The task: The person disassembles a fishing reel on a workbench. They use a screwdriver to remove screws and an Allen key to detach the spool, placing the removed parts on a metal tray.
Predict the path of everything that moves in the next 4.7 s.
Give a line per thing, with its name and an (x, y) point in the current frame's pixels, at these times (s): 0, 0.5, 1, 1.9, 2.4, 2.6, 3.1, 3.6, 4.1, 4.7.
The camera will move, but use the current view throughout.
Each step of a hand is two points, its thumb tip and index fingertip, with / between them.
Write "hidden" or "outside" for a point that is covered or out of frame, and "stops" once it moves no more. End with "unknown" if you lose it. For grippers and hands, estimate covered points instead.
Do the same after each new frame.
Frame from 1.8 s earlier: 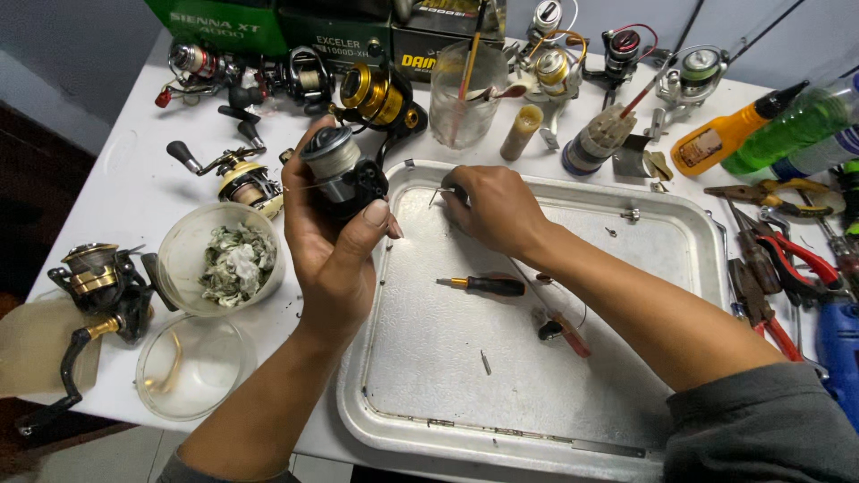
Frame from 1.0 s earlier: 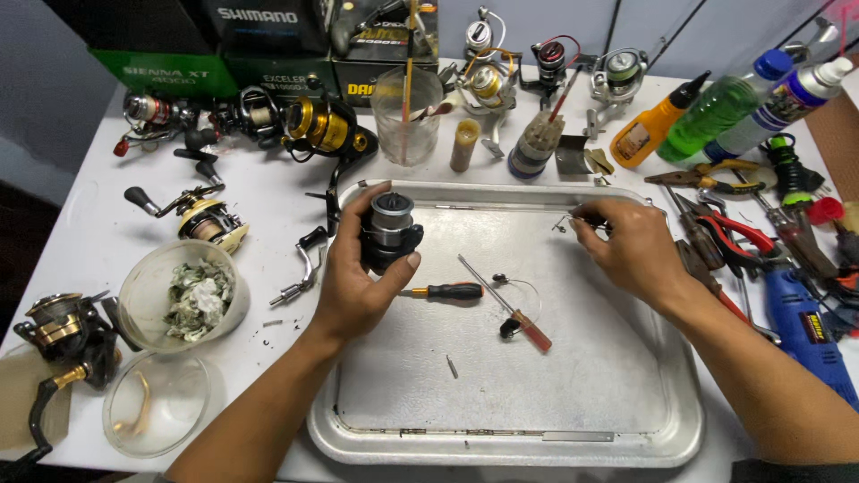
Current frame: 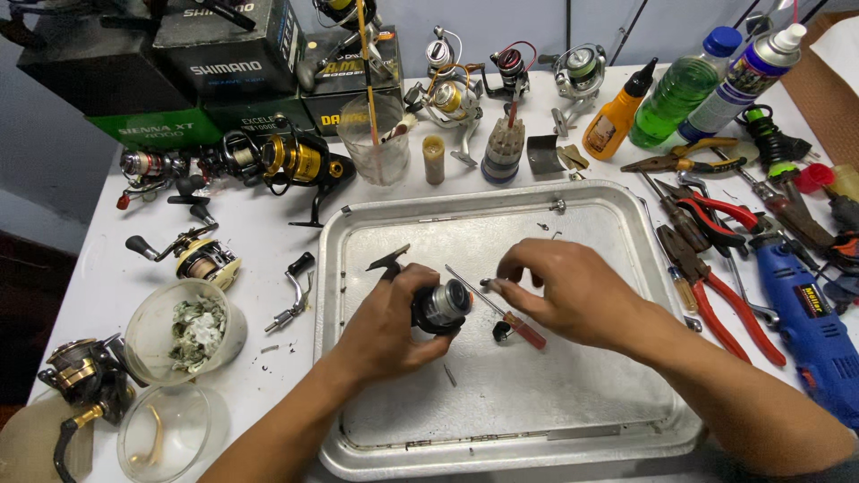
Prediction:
black spinning reel body: (424, 306) (422, 321) (428, 323) (399, 297) (418, 318) (418, 312) (429, 316) (423, 311) (427, 314) (427, 320)
silver reel spool: (450, 301) (439, 312) (451, 324) (419, 285) (435, 312) (441, 303) (453, 309) (446, 302) (452, 303) (450, 311)
black drag knob: (459, 295) hidden hidden (427, 278) (445, 291) (451, 297) (454, 297) (456, 298) hidden hidden
red-handled screwdriver: (505, 313) (505, 313) (505, 313) (487, 327) (503, 336) (511, 342) (540, 360) stops
left hand: (449, 329)/(432, 278) (447, 341)/(452, 286) (443, 347)/(458, 295) (431, 313)/(417, 261) (442, 336)/(448, 282) (445, 332)/(450, 279) (437, 328)/(457, 285) (437, 325)/(452, 278) (436, 324)/(458, 283) (448, 337)/(459, 292)
right hand: (504, 278)/(505, 269) (459, 303)/(468, 309) (468, 319)/(470, 313) (497, 377)/(500, 339) (459, 305)/(455, 307) (470, 296)/(457, 285) (469, 310)/(471, 299) (470, 302)/(460, 285) (466, 307)/(466, 299) (459, 306)/(461, 286)

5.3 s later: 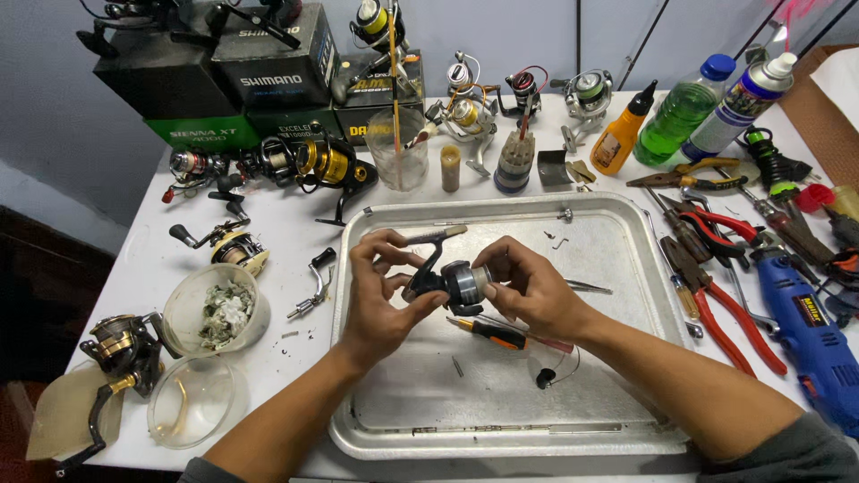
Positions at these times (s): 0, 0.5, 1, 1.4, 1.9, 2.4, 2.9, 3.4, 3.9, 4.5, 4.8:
black spinning reel body: (429, 284) (426, 283) (425, 291) (424, 287) (429, 295) (434, 297) (434, 296) (436, 301) (436, 299) (429, 294) (436, 301)
left hand: (441, 295)/(391, 258) (450, 301)/(452, 256) (450, 300)/(453, 269) (453, 302)/(447, 254) (452, 308)/(455, 265) (456, 306)/(458, 263) (456, 304)/(456, 262) (452, 307)/(459, 271) (453, 302)/(460, 267) (454, 303)/(454, 260) (450, 301)/(461, 272)
right hand: (485, 287)/(474, 266) (481, 279)/(478, 247) (479, 288)/(468, 287) (476, 290)/(476, 287) (480, 296)/(473, 285) (479, 289)/(479, 287) (483, 284)/(479, 285) (483, 289)/(478, 282) (482, 277)/(478, 275) (481, 279)/(475, 269) (482, 286)/(477, 285)

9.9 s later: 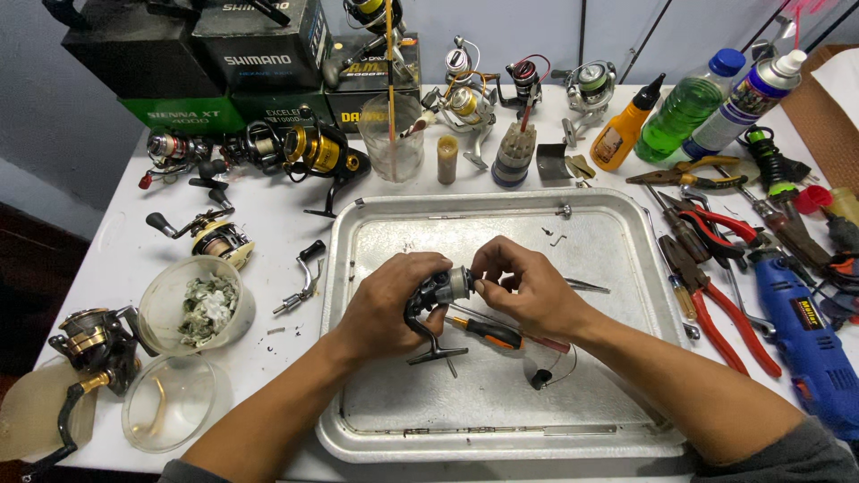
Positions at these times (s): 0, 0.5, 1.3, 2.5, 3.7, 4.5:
black spinning reel body: (427, 298) (431, 299) (425, 297) (424, 295) (407, 290) (420, 297)

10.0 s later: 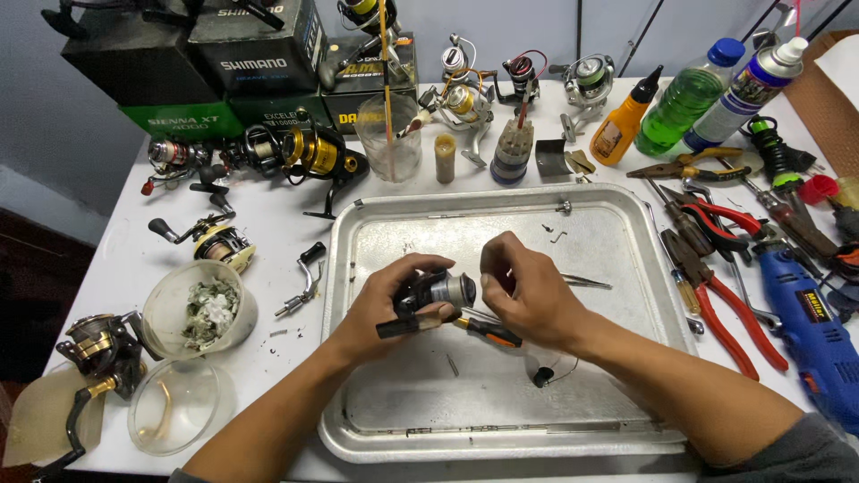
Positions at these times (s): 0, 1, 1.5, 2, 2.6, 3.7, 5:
black spinning reel body: (416, 294) (413, 283) (420, 301) (411, 308) (413, 345) (434, 273) (434, 273)
silver reel spool: (452, 290) (497, 254) (491, 258) (497, 269) (514, 286) (445, 291) (429, 276)
black drag knob: (470, 290) hidden hidden hidden hidden (492, 282) (478, 290)
left hand: (451, 306)/(455, 261) (444, 291)/(437, 241) (435, 278)/(446, 272) (414, 272)/(435, 273) (451, 327)/(441, 279) (448, 310)/(458, 265) (431, 292)/(430, 257)
right hand: (489, 276)/(487, 270) (509, 229)/(492, 231) (493, 229)/(474, 242) (499, 232)/(474, 261) (500, 246)/(482, 287) (488, 254)/(457, 274) (483, 317)/(449, 289)

